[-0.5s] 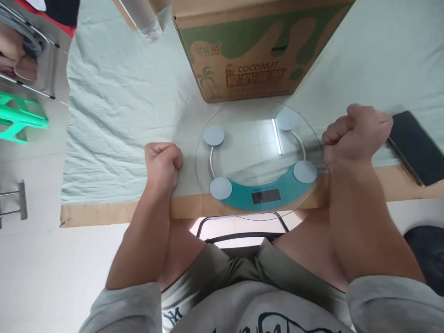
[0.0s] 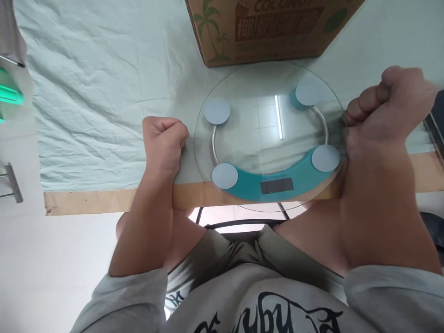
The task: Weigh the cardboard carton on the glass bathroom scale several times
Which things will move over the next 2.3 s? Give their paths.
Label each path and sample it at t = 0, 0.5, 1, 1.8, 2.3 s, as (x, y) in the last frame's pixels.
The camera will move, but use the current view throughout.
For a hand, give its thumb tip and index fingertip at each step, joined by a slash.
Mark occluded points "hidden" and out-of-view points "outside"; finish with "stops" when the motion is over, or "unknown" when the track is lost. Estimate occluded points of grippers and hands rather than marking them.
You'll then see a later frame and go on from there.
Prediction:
right hand: (373, 83)/(399, 99) (371, 78)/(395, 98) (380, 71)/(400, 98) (349, 95)/(379, 114) (351, 93)/(387, 113)

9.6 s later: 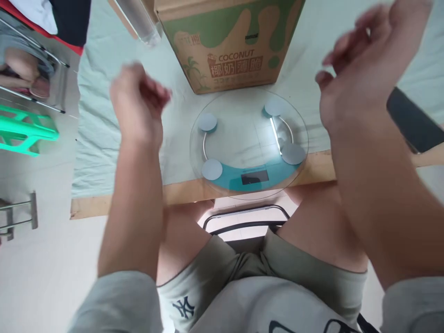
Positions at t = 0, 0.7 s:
left hand: (144, 90)/(142, 104) (183, 142)/(158, 149)
right hand: (398, 3)/(347, 27) (310, 96)/(329, 108)

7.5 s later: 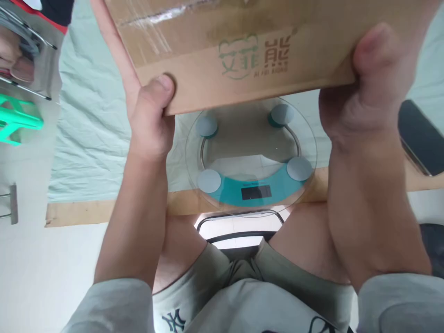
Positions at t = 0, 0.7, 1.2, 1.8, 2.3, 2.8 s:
brown and green cardboard carton: (253, 48) (246, 41) (245, 44) (243, 48) stops
left hand: (25, 75)/(55, 15) (167, 34)/outside unknown
right hand: (375, 33)/outside (347, 33)/outside (337, 41)/(318, 36) (357, 84)/(371, 103) (345, 112)/(369, 127) (348, 109)/(368, 123)

